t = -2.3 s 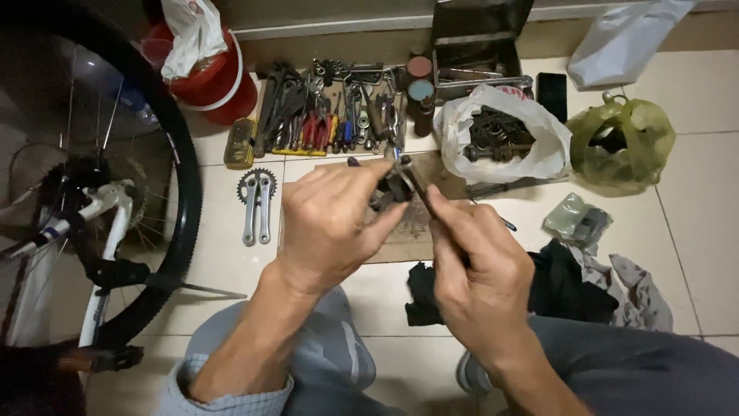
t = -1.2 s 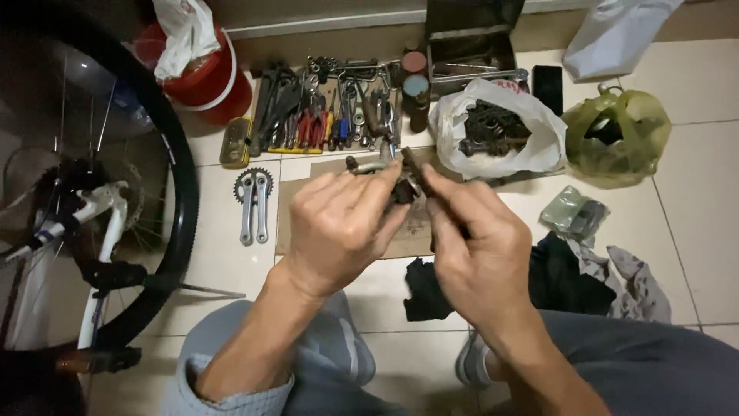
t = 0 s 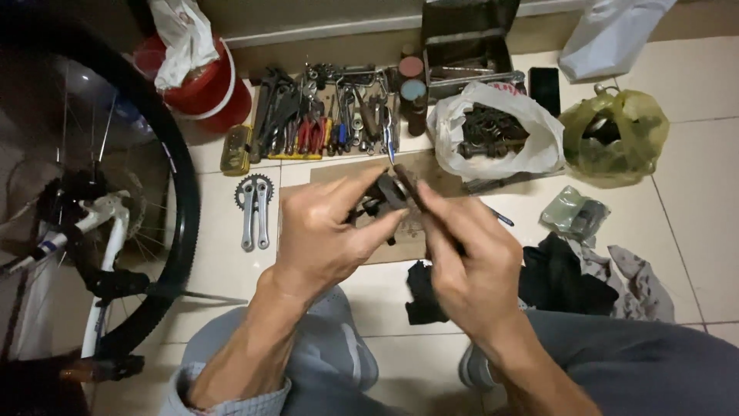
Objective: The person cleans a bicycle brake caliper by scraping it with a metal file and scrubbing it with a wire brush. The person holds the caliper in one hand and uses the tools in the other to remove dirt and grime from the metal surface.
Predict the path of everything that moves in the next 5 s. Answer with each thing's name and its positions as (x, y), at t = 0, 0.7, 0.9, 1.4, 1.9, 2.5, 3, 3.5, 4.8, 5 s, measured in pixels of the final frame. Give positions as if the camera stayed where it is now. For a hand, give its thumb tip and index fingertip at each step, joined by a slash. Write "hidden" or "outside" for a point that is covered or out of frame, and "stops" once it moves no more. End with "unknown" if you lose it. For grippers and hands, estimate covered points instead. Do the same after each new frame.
metal bicycle brake caliper: (386, 196) (390, 196) (386, 195) (386, 224) (386, 227) (405, 237) (402, 250) (425, 174) (391, 135) (388, 140)
flat metal file: (424, 208) (451, 213) (461, 232) (480, 201) (481, 206) (432, 182) (474, 248) (492, 211) (500, 217) (498, 218)
left hand: (399, 203)/(390, 167) (396, 202)/(376, 150) (391, 197)/(371, 149) (381, 198)/(382, 163) (385, 202)/(386, 167) (411, 214)/(407, 180) (426, 219)/(433, 200) (456, 221)/(426, 186) (384, 149)/(379, 173) (382, 156)/(374, 177)
right hand: (425, 216)/(422, 184) (453, 212)/(453, 176) (458, 212)/(448, 184) (467, 204)/(456, 170) (469, 203)/(449, 181) (454, 193)/(439, 169) (432, 235)/(426, 230) (456, 181)/(464, 188) (466, 210)/(471, 197) (467, 209)/(470, 199)

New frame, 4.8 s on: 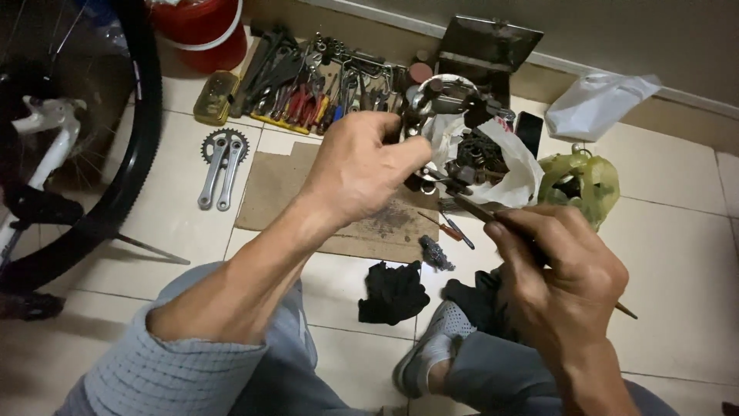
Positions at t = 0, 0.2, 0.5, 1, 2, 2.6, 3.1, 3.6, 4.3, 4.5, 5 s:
metal bicycle brake caliper: (441, 133) (439, 136) (440, 140) (454, 145) (436, 146) (443, 172) (441, 195) (426, 183) stops
flat metal file: (525, 240) (524, 241) (519, 240) (511, 247) (504, 234) (518, 220) (492, 256) (478, 220) (482, 218) (486, 218) (480, 205)
left hand: (429, 144)/(416, 167) (425, 151)/(411, 169) (426, 159)/(419, 171) (438, 167)/(430, 182) (427, 159)/(419, 180) (442, 162)/(432, 204) (463, 224)/(432, 153) (435, 194)/(432, 163) (442, 195)/(436, 182) (436, 188)/(434, 177) (438, 193)/(430, 182)
right hand: (492, 225)/(502, 214) (494, 225)/(501, 217) (491, 228)/(496, 218) (482, 232)/(483, 223) (480, 222)/(482, 218) (479, 215)/(480, 189) (484, 219)/(493, 215) (500, 201)/(462, 188) (475, 199)/(462, 197) (487, 202)/(474, 196) (478, 182)/(466, 188)

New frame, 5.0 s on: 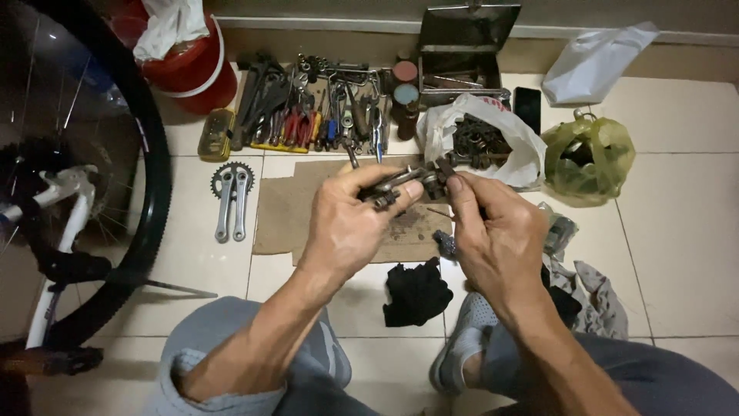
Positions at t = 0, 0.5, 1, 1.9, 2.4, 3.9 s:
metal bicycle brake caliper: (402, 185) (402, 179) (404, 185) (407, 181) (412, 191) (417, 197)
flat metal file: (462, 196) (471, 194) (483, 207) (535, 212) (543, 197) (540, 202)
left hand: (418, 193)/(409, 183) (435, 183)/(422, 175) (429, 179)/(416, 185) (404, 191)/(419, 165) (416, 200)/(431, 179) (421, 209)/(433, 188)
right hand: (455, 175)/(446, 183) (474, 198)/(461, 189) (458, 197)/(458, 181) (486, 209)/(475, 193) (485, 206)/(476, 191) (510, 204)/(515, 207)

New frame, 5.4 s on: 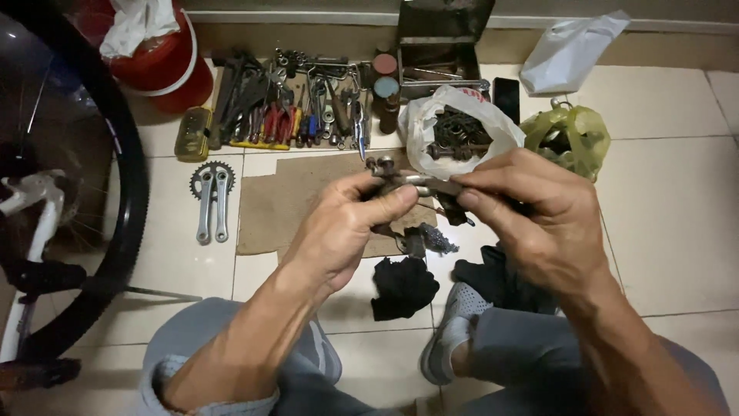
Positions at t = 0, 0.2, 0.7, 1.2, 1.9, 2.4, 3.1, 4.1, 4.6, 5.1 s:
metal bicycle brake caliper: (410, 194) (407, 189) (419, 177) (408, 191) (403, 192) (408, 191) (401, 193) (398, 193) (393, 174) (276, 152)
flat metal file: (502, 199) (505, 182) (520, 201) (498, 220) (559, 169) (555, 178) (529, 170) (481, 213) (470, 167) (437, 194)
left hand: (414, 196)/(418, 183) (405, 188)/(412, 186) (418, 211)/(400, 126) (415, 197)/(398, 153) (396, 197)/(414, 183) (403, 196)/(415, 188) (390, 201)/(404, 183) (397, 202)/(406, 190) (393, 179)/(401, 156) (286, 161)/(278, 127)
right hand: (463, 198)/(457, 178) (508, 186)/(495, 182) (469, 190)/(463, 176) (455, 198)/(447, 189) (503, 180)/(499, 144) (472, 185)/(475, 168) (478, 190)/(471, 165) (475, 210)/(476, 195) (472, 128)/(473, 122) (407, 173)/(406, 172)

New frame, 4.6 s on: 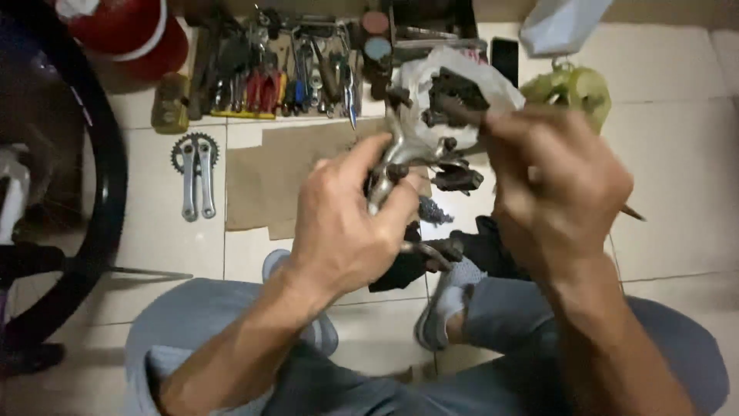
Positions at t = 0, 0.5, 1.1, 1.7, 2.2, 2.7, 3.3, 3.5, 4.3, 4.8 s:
metal bicycle brake caliper: (409, 169) (288, 145) (279, 154) (314, 174) (318, 177) (323, 173) (348, 177) (348, 172) (366, 152) (381, 150)
flat metal file: (531, 156) (459, 191) (456, 233) (402, 268) stops
steel wire scouring pad: (433, 211) (433, 211) (433, 211) (436, 198) (192, 194) (188, 200) (199, 239) (246, 222) (208, 240) (254, 262)
left hand: (410, 174)/(416, 151) (299, 154)/(289, 120) (298, 165)/(290, 140) (320, 187)/(311, 140) (334, 196)/(309, 133) (328, 196)/(324, 141) (343, 205)/(348, 164) (349, 190)/(331, 131) (349, 182)/(334, 117) (368, 189)/(343, 130)
right hand: (489, 123)/(491, 118) (412, 171)/(411, 169) (427, 227)/(417, 224) (458, 188)/(470, 179) (365, 199)/(368, 122) (351, 208)/(343, 153) (358, 207)/(367, 195) (366, 174)/(364, 165) (389, 193)/(396, 161) (394, 190)/(396, 190)

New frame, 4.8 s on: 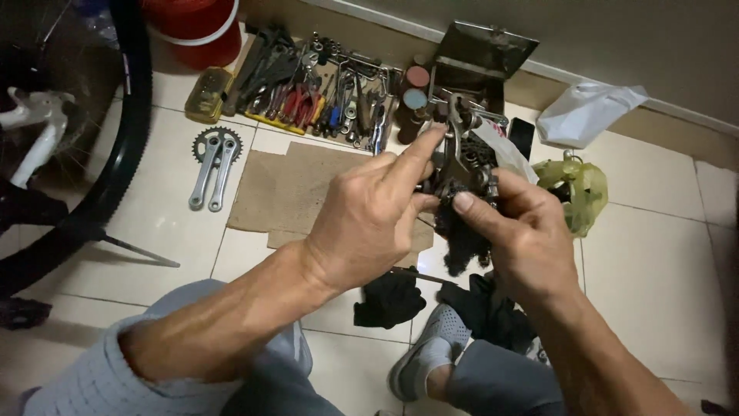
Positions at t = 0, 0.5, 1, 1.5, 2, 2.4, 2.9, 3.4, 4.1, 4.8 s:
metal bicycle brake caliper: (456, 156) (488, 165) (473, 166) (444, 161) (443, 168) (426, 143) (450, 134) (445, 153) (448, 182) (444, 164)
steel wire scouring pad: (464, 229) (488, 251) (483, 240) (461, 192) (471, 164) (478, 167) (463, 218) (477, 167) (471, 199) (471, 184)
left hand: (429, 191)/(437, 128) (438, 185)/(477, 153) (443, 200)/(456, 141) (431, 184)/(430, 120) (441, 182)/(440, 154) (428, 171)/(431, 138) (431, 175)/(431, 135) (441, 181)/(450, 143) (442, 213)/(454, 177) (435, 197)/(441, 160)
right hand: (457, 197)/(456, 197) (476, 205)/(461, 198) (465, 200)/(463, 202) (462, 185)/(457, 175) (493, 174)/(475, 162) (476, 175)/(476, 140) (460, 171)/(450, 163) (475, 178)/(471, 157) (463, 210)/(470, 212) (462, 191)/(468, 166)

